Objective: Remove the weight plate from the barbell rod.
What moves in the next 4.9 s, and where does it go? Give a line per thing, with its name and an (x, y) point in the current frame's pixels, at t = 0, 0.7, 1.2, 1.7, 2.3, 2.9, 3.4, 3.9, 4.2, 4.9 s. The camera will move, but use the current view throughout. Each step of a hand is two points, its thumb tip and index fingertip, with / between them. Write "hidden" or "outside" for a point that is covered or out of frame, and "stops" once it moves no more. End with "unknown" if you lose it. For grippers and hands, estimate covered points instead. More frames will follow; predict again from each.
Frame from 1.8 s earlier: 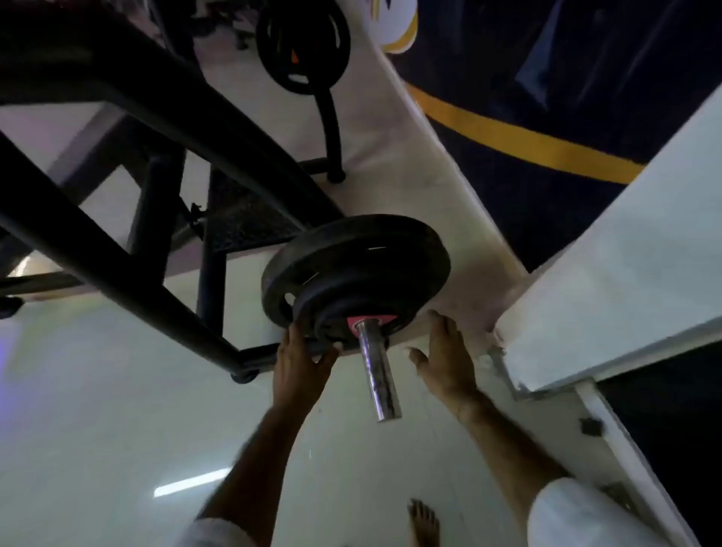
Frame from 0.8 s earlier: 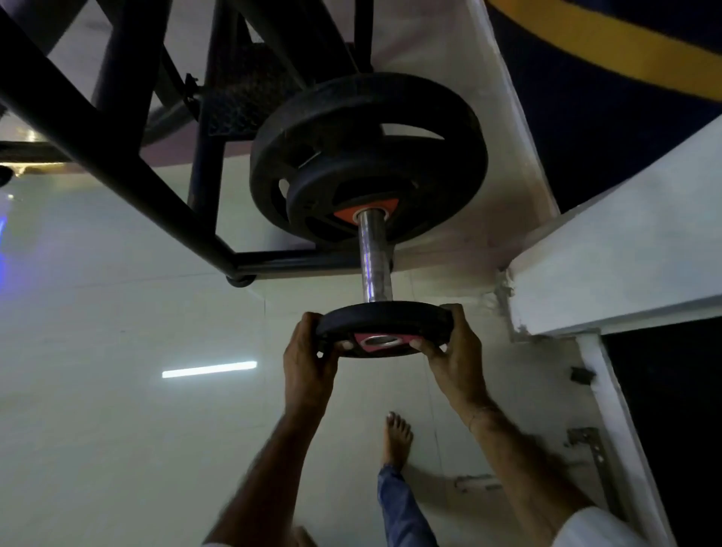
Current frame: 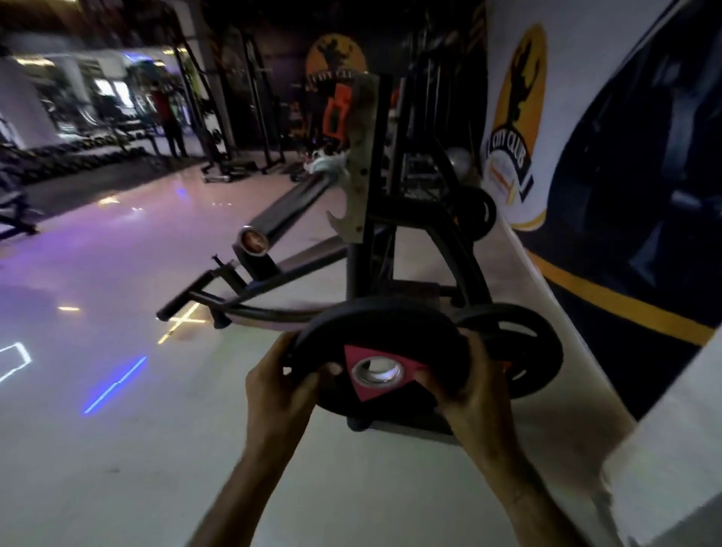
small black weight plate with pink center: (378, 363) (240, 240) (291, 203) (322, 176) (316, 169) (321, 161) stops
medium black weight plate with orange center: (502, 363) (502, 363) (502, 363) (502, 363) (502, 363) (502, 363) (502, 363) (496, 359) (496, 360) (500, 389)
left hand: (334, 369)/(321, 337) (188, 224)/(184, 200) (259, 190)/(245, 160) (296, 167)/(287, 155) (297, 155)/(286, 130) (462, 225)/(448, 192) (492, 334)/(477, 313) (478, 362)/(455, 343) (482, 358)/(456, 344) (485, 385)/(462, 370)
right hand: (416, 368)/(438, 329) (268, 247)/(297, 204) (312, 206)/(332, 172) (338, 175)/(353, 150) (342, 158)/(363, 136) (505, 225)/(515, 210) (540, 342)/(549, 331) (519, 367)/(539, 348) (517, 368)/(539, 349) (527, 400)/(540, 384)

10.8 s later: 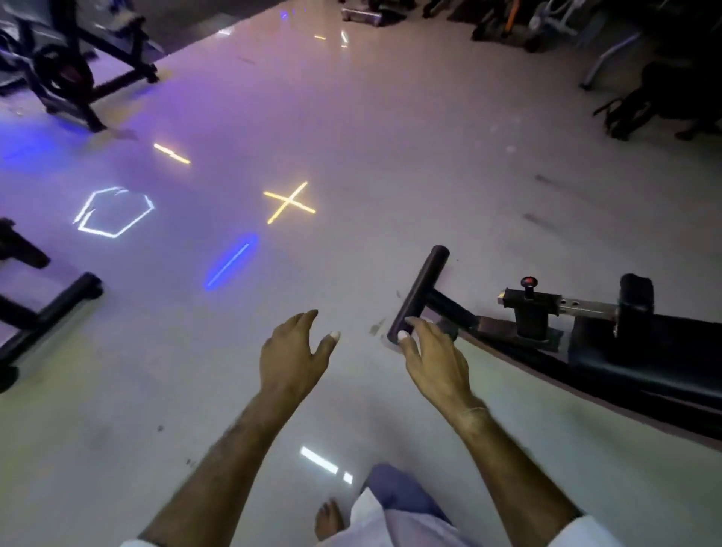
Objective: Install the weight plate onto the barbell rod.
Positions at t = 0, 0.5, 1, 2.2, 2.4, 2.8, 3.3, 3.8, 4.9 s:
left hand: (334, 331)/(314, 311) (347, 140)/(334, 135) (432, 76)/(429, 75) outside outside outside outside outside outside
right hand: (405, 335)/(407, 323) (388, 159)/(392, 159) (460, 96)/(468, 102) outside outside outside outside outside outside

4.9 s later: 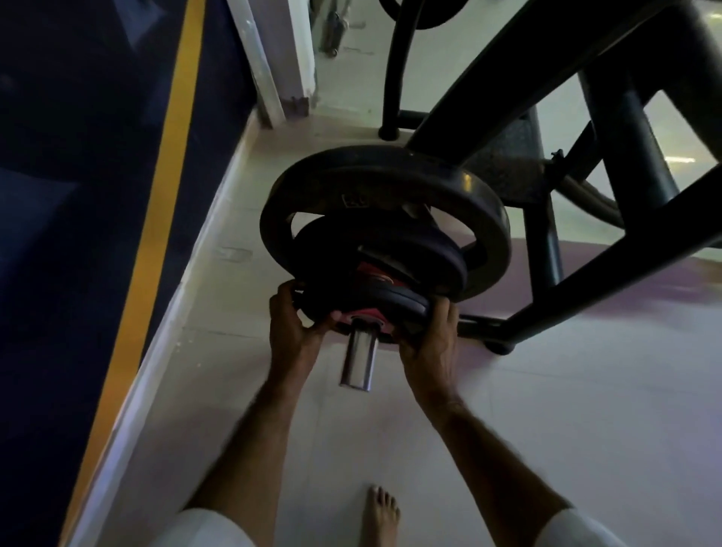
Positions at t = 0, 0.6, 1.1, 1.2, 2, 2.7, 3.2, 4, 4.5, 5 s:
small black weight plate with pink center: (365, 310) (346, 453) hidden hidden hidden hidden hidden hidden hidden hidden
left hand: (343, 312)/(308, 285) (310, 477)/(283, 445) unknown
right hand: (394, 326)/(418, 298) (383, 481)/(403, 454) unknown

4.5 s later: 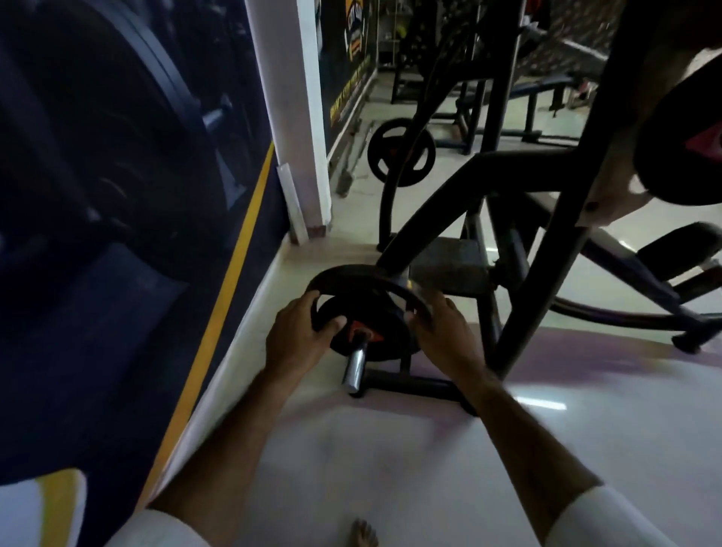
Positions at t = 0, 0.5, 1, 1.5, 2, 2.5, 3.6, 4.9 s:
medium black weight plate with orange center: (363, 326) (361, 323) (365, 327) (359, 340) (338, 438) (417, 536) outside outside
left hand: (345, 316)/(320, 291) (345, 320)/(321, 298) (342, 322)/(323, 304) (338, 338)/(324, 325) (307, 430)/(291, 414) outside/(314, 451) outside outside
right hand: (407, 313)/(418, 291) (383, 336)/(405, 314) (384, 329)/(403, 316) (381, 345)/(398, 327) (366, 449)/(385, 423) outside outside outside

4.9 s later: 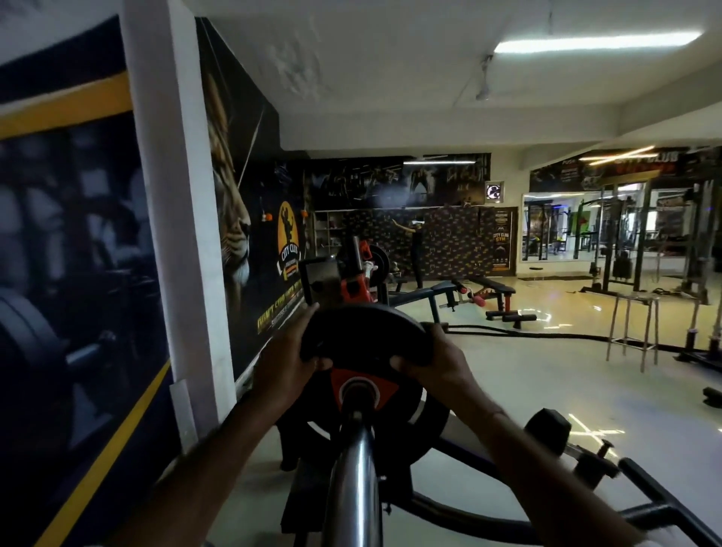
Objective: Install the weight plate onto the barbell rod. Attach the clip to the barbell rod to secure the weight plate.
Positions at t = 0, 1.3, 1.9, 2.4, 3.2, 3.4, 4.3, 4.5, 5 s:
red barbell collar clip: (357, 291) (420, 260) outside outside (360, 451) (360, 409) (359, 396) stops
left hand: (333, 363)/(315, 306) (331, 316)/(320, 295) outside outside (330, 455)/(339, 448) (335, 409)/(348, 417) (340, 395)/(356, 407) stops
right hand: (391, 359)/(409, 332) (456, 243)/(415, 247) outside outside (391, 488)/(390, 453) (378, 430)/(384, 424) (337, 366)/(372, 377) (356, 361)/(375, 376) (368, 362)/(379, 380)

